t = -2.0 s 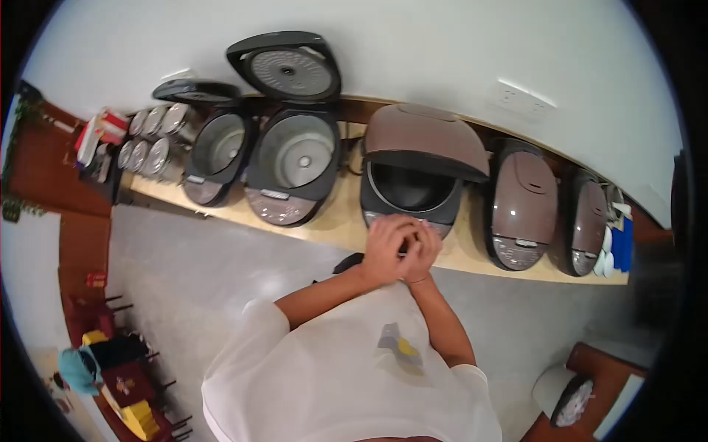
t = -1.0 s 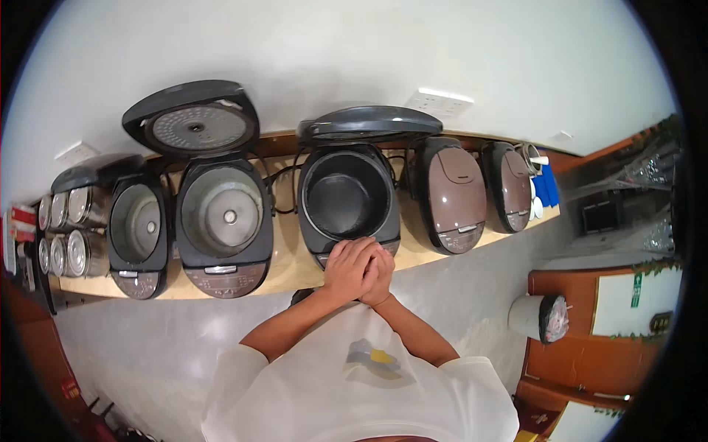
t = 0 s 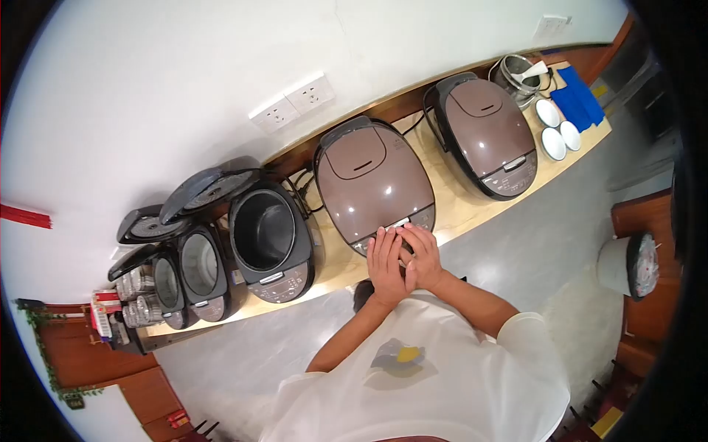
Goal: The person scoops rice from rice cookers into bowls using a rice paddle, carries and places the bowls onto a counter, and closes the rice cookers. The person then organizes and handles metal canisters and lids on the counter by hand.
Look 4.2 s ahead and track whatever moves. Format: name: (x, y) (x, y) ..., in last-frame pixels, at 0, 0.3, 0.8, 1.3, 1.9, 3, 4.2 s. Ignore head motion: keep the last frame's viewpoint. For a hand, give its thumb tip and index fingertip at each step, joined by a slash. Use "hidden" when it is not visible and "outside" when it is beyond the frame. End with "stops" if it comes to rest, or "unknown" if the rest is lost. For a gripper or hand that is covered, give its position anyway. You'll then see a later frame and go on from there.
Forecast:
left hand: (411, 261)/(398, 236) (414, 259)/(397, 236) (415, 258)/(397, 237) (414, 258)/(398, 237) (413, 261)/(398, 237) (526, 193)/(513, 170) (635, 172)/(634, 167)
right hand: (399, 259)/(396, 243) (400, 254)/(397, 242) (399, 254)/(397, 243) (399, 254)/(397, 244) (398, 258)/(395, 243) (522, 183)/(519, 167) (516, 185)/(518, 170)

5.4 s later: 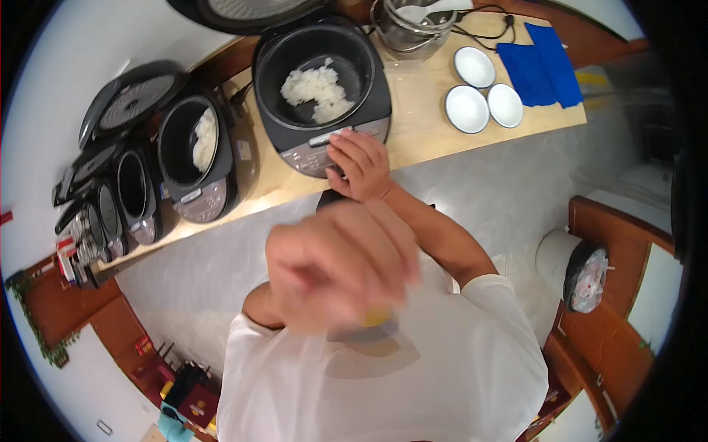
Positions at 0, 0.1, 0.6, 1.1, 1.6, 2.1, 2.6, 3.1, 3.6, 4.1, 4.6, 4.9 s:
white bowl with blue rim: (467, 108) (467, 108) (469, 110) (457, 130) (290, 137) (266, 139) (273, 138) (270, 138) (272, 136) (272, 138) (285, 131) (288, 125)
white plastic rice paddle: (434, 9) (434, 9) (434, 9) (434, 9) (434, 9) (435, 12) (353, 48) (294, 75) (299, 79) (293, 90) (329, 71) (342, 54)
left hand: (350, 311)/(365, 287) (345, 198)/(355, 201) (314, 180)/(324, 189) (290, 167)/(305, 161) (261, 138)/(294, 116) (247, 131)/(288, 111) (255, 131)/(295, 111) (250, 135)/(291, 111) (253, 135)/(298, 107) (251, 137)/(294, 109) (256, 126)/(292, 105) (253, 119)/(288, 102)
right hand: (331, 166)/(332, 147) (335, 166)/(336, 148) (478, 127)/(483, 137) (462, 140)/(455, 145) (404, 40)/(403, 46) (447, 22)/(446, 9) (380, 47)/(393, 44) (304, 72)/(314, 64) (309, 70)/(324, 72) (305, 92)/(317, 88) (348, 80)/(357, 80) (363, 66)/(372, 62)

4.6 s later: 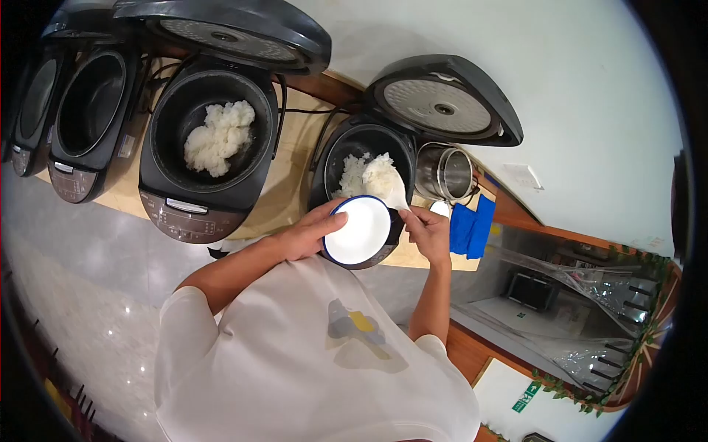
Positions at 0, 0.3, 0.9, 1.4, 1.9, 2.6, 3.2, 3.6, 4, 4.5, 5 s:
white bowl with blue rim: (356, 230) (355, 223) (356, 213) (354, 214) (353, 233) (358, 244) stops
white plastic rice paddle: (391, 190) (416, 196) (409, 215) (389, 219) (397, 196) (403, 186) (385, 174) (393, 177) (367, 169) (385, 187) (353, 186)
left hand: (346, 215)/(363, 206) (339, 200)/(358, 197) (333, 183)/(360, 191) (337, 186)/(361, 192) (338, 206)/(359, 202) (353, 242)/(367, 218) stops
right hand: (402, 212)/(401, 211) (425, 219)/(426, 215) (422, 240)/(435, 231) (403, 245)/(410, 233) (408, 221)/(415, 215) (410, 209)/(417, 203) (395, 198)/(399, 189) (402, 197)/(407, 200) (380, 197)/(382, 187) (396, 205)/(400, 197) (366, 202)/(368, 196)

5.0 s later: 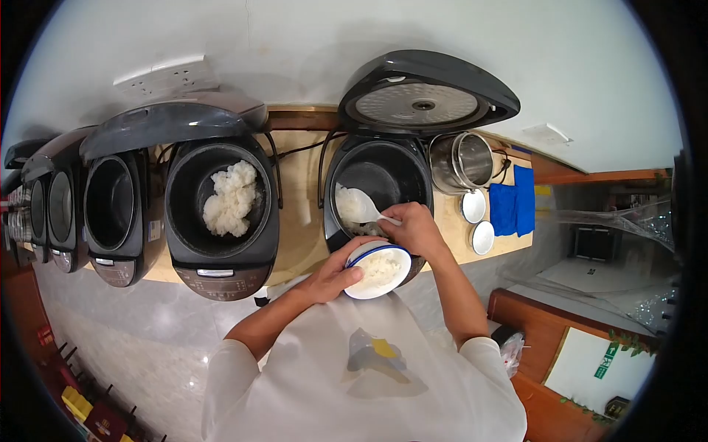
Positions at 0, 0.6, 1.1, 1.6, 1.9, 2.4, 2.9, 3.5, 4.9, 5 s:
white bowl with blue rim: (376, 271) (379, 272) (379, 272) (377, 272) (378, 271) (375, 267) (372, 264) (373, 265) (409, 323) (405, 325)
white plastic rice paddle: (365, 210) (363, 203) (366, 199) (383, 199) (393, 199) (380, 202) (371, 200) (385, 206) stops
left hand: (365, 272)/(383, 239) (366, 272)/(381, 240) (366, 271)/(382, 239) (366, 271)/(380, 240) (366, 270)/(380, 239) (360, 260)/(374, 239) (354, 254)/(367, 237) (348, 250)/(365, 238) (395, 309)/(404, 302) (389, 312)/(401, 305)
right hand: (383, 222)/(385, 215) (374, 208)/(374, 213) (384, 211)/(381, 213) (406, 212)/(401, 212) (414, 214)/(411, 215) (395, 220)/(399, 215) (382, 216)/(390, 203) (441, 228)/(447, 219) (437, 301)/(428, 293) (429, 306)/(421, 307)

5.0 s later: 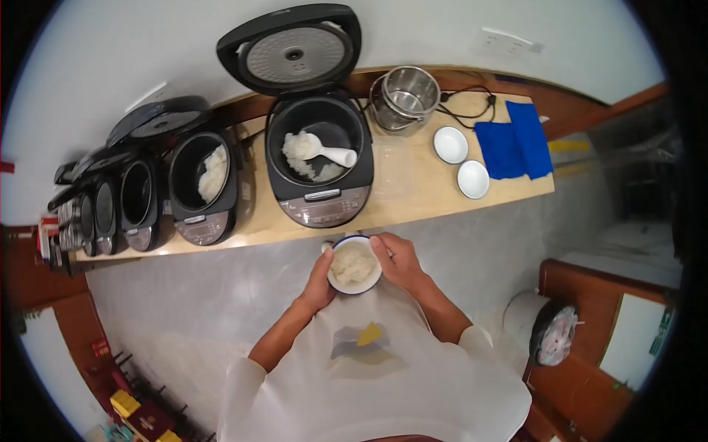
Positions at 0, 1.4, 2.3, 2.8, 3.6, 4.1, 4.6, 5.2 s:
white bowl with blue rim: (353, 264) (244, 316) (147, 357) (108, 345) (82, 327) (66, 306) (58, 282) (54, 265)
left hand: (329, 247)/(355, 246) (227, 307)/(246, 292) (155, 358)/(159, 347) (117, 351)/(119, 343) (87, 329)/(90, 325) (71, 311)/(74, 307) (61, 284)/(64, 282) (57, 266)/(59, 264)
right hand: (374, 241)/(372, 245) (252, 285)/(264, 286) (142, 341)/(148, 338) (103, 328)/(111, 330) (134, 293)/(137, 290) (99, 279)/(102, 278) (107, 279)/(110, 280) (91, 284)/(93, 285)

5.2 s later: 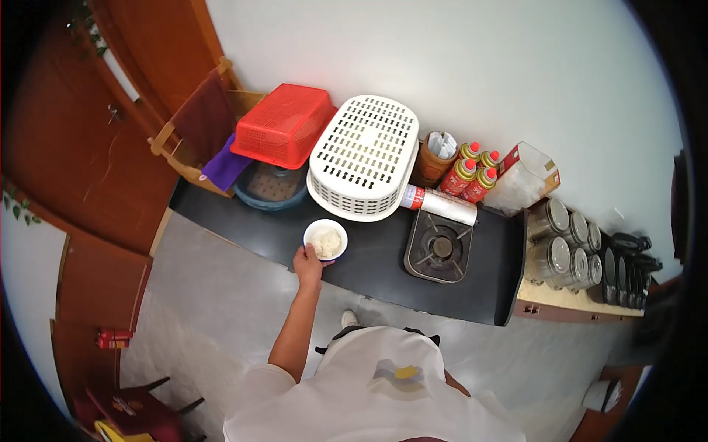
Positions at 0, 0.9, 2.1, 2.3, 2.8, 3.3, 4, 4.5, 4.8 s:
white bowl with blue rim: (325, 240) (327, 226) hidden hidden hidden hidden hidden hidden hidden
left hand: (307, 242)/(316, 243) (371, 286)/(375, 287) (506, 335)/(502, 335) (540, 337)/(536, 338) (562, 357)/(558, 354) (577, 352)/(574, 350) (606, 344)/(604, 344) (601, 337)/(599, 338) (615, 327)/(612, 329)
right hand: (434, 339)/(431, 340) (439, 378)/(437, 378) (480, 414)/(474, 412) (510, 408)/(505, 409) (522, 402)/(515, 405) (581, 398)/(579, 398) (583, 389)/(580, 389) (605, 361)/(603, 362) (637, 320)/(637, 321)

